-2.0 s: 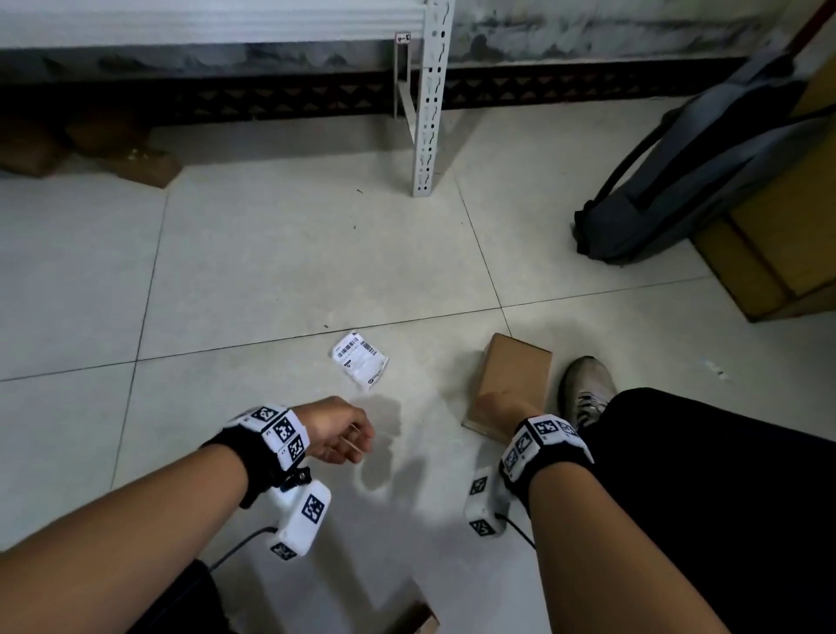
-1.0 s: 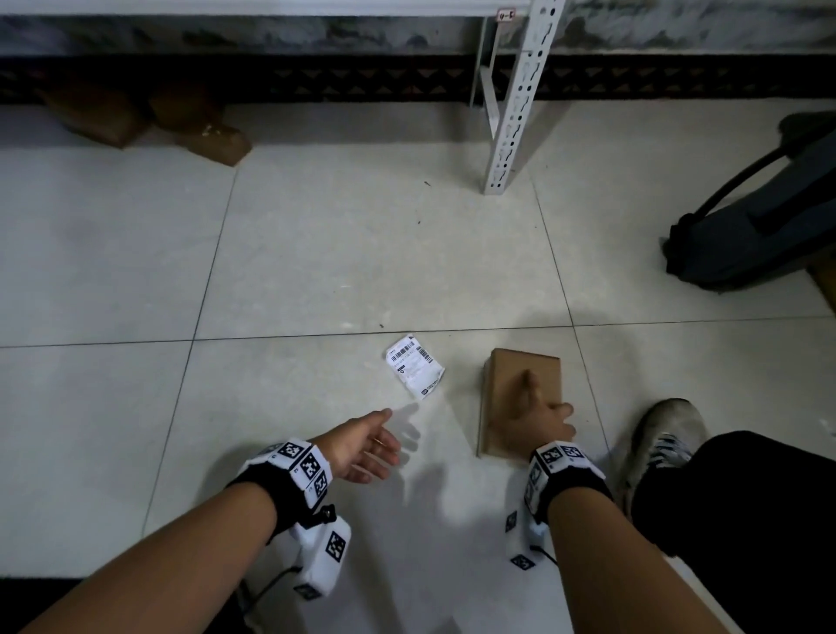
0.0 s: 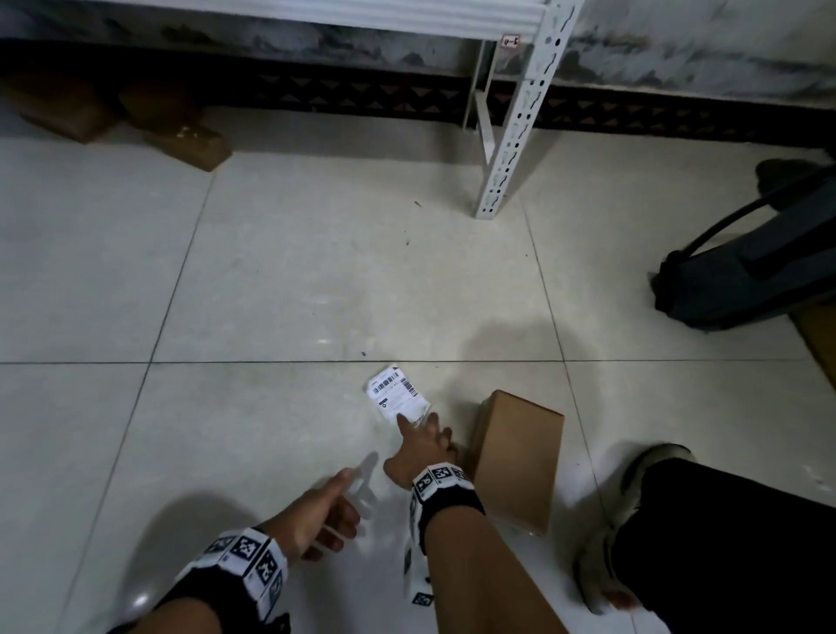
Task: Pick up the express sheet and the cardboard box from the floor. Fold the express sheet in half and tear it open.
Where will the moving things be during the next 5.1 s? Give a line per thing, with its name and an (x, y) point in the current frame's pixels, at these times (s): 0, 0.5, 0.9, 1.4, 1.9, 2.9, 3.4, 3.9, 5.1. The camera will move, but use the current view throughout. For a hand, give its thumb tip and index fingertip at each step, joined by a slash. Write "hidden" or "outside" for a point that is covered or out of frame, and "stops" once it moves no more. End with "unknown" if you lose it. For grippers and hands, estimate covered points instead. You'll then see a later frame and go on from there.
small brown cardboard box: (516, 459) (516, 459) (516, 459) (514, 457) (450, 445) (433, 490) stops
white printed express sheet: (397, 396) (378, 403) (412, 404) (409, 439) (415, 454) (471, 410) (468, 449) (467, 467) (424, 413)
left hand: (345, 467)/(356, 519) (357, 441)/(359, 462) (397, 425)/(395, 423) (388, 452)/(393, 450) (394, 464)/(405, 459) (457, 432)/(455, 421) (442, 408)/(446, 410) (449, 416)/(446, 421) (401, 406)/(411, 414)
right hand: (389, 468)/(398, 423) (410, 424)/(400, 425) (447, 438)/(429, 457) (520, 476)/(566, 470) (435, 471)/(461, 448) (488, 405)/(483, 403) (480, 430)/(470, 425) (474, 444)/(469, 446) (438, 437)/(432, 458)

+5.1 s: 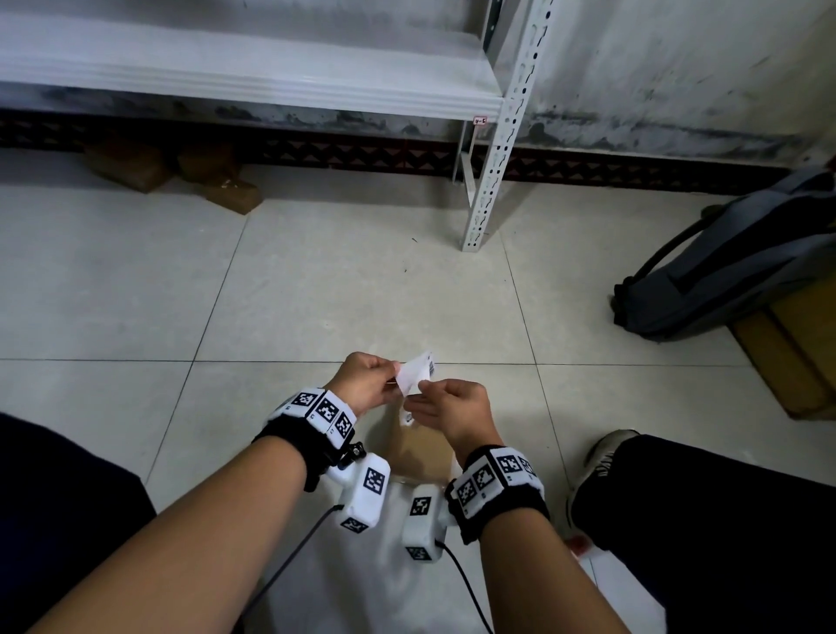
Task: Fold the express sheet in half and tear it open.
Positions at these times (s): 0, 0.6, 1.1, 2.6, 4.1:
white printed express sheet: (414, 379) (422, 373) (407, 394) (414, 374) (408, 399)
left hand: (397, 366)/(404, 375) (410, 345)/(404, 366) (415, 380)/(412, 381) (411, 368)/(413, 359) (417, 398)/(412, 383)
right hand: (423, 385)/(418, 398) (433, 388)/(434, 391) (420, 402)/(407, 394) (429, 366)/(436, 358) (402, 398)/(411, 388)

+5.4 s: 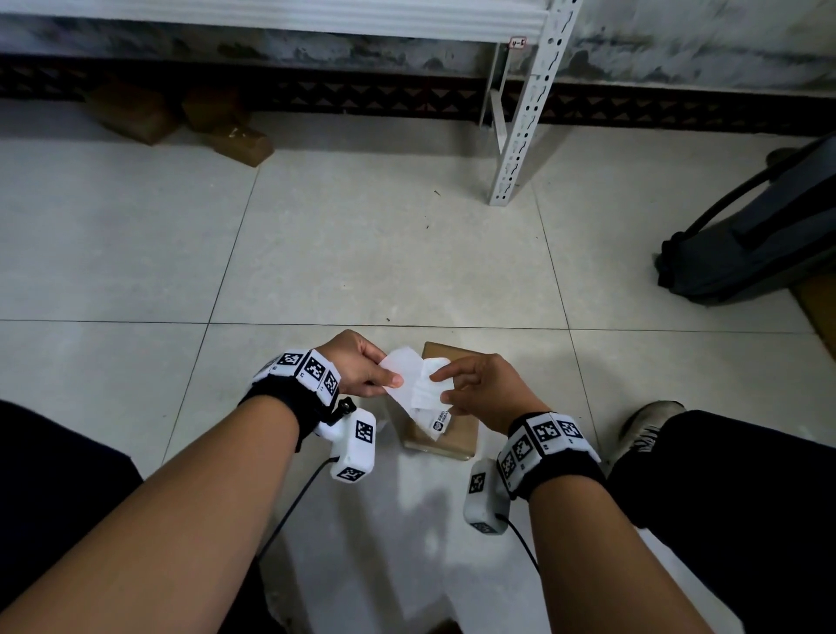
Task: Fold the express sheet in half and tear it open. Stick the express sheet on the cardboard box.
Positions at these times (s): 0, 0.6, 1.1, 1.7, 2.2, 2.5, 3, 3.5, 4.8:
white printed express sheet: (430, 395) (419, 402) (421, 372) (427, 383) (440, 368) (442, 370) (443, 385) (466, 388) (454, 392)
white label backing paper: (398, 369) (388, 388) (391, 363) (392, 370) (383, 355) (376, 359) (370, 382) (335, 368) (386, 409)
left hand: (403, 383)/(399, 377) (409, 369)/(396, 370) (394, 348)/(380, 360) (399, 348)/(392, 357) (380, 330)/(374, 339) (368, 334)/(363, 342) (359, 360)/(354, 371) (339, 351)/(330, 367) (387, 418)/(391, 408)
right hand: (447, 398)/(436, 384) (439, 400)/(422, 386) (437, 382)/(432, 369) (445, 401)/(440, 382) (465, 386)/(459, 367) (467, 390)/(463, 372) (473, 404)/(468, 386) (491, 405)/(487, 385) (477, 402)/(472, 385)

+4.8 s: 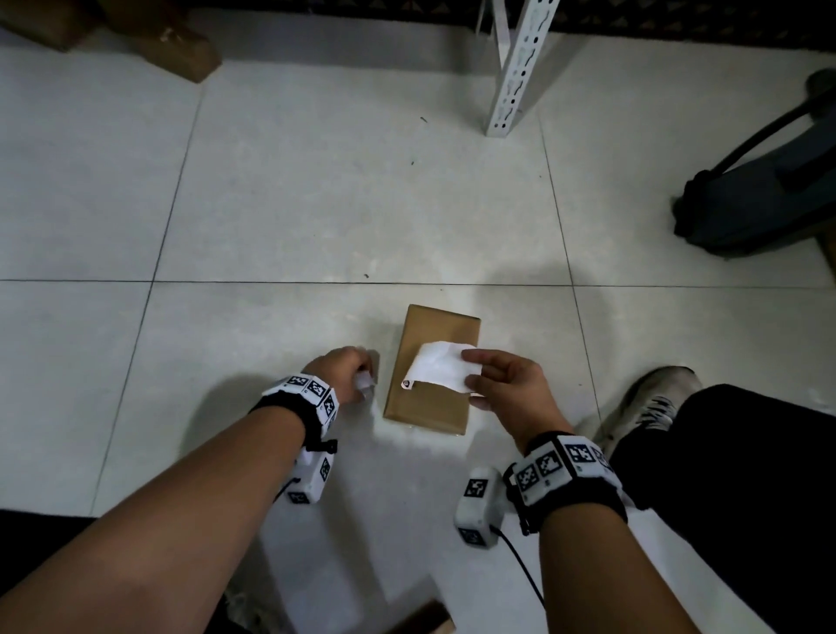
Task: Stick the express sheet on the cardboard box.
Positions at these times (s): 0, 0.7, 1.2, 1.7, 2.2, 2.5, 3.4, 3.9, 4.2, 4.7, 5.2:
white printed express sheet: (441, 367) (446, 334) (459, 331) (462, 340) (445, 338) (449, 342) (437, 356) (439, 371) (441, 366) stops
white label backing paper: (364, 382) (383, 414) (399, 443) (399, 443) (399, 443) (399, 443) (399, 443) (399, 443) (399, 443) (399, 443) hidden
left hand: (365, 392)/(370, 380) (429, 356)/(423, 319) (447, 371)/(428, 336) (418, 359)/(414, 329) (407, 348)/(399, 323) (404, 344)/(397, 338) (423, 370)/(430, 345) (426, 407)/(435, 341) (425, 404)/(437, 333) (422, 402)/(432, 346) (413, 393)/(424, 339)
right hand: (469, 380)/(464, 359) (473, 355)/(457, 324) (470, 324)/(469, 345) (480, 329)/(476, 338) (486, 341)/(505, 323) (483, 351)/(469, 339) (451, 370)/(448, 359) (440, 413)/(453, 346) (443, 412)/(457, 329) (422, 388)/(465, 324) (428, 383)/(465, 323)

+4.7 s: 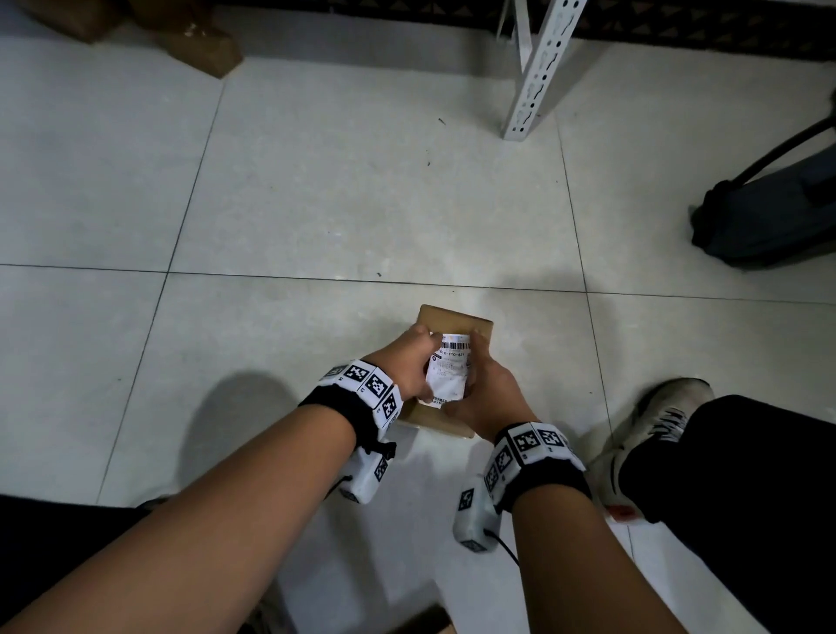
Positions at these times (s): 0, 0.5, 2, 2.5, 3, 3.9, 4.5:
white printed express sheet: (448, 369) (448, 363) (443, 368) (442, 372) (438, 375) (441, 383) (438, 394)
left hand: (431, 403)/(443, 347) (422, 393)/(436, 340) (434, 384)/(432, 352) (420, 404)/(434, 342) (417, 404)/(435, 333) (428, 390)/(427, 365) (411, 439)/(425, 343)
right hand: (433, 388)/(478, 326) (439, 384)/(478, 325) (448, 391)/(477, 333) (450, 414)/(483, 336) (438, 405)/(478, 335) (445, 390)/(462, 335) (448, 436)/(467, 357)

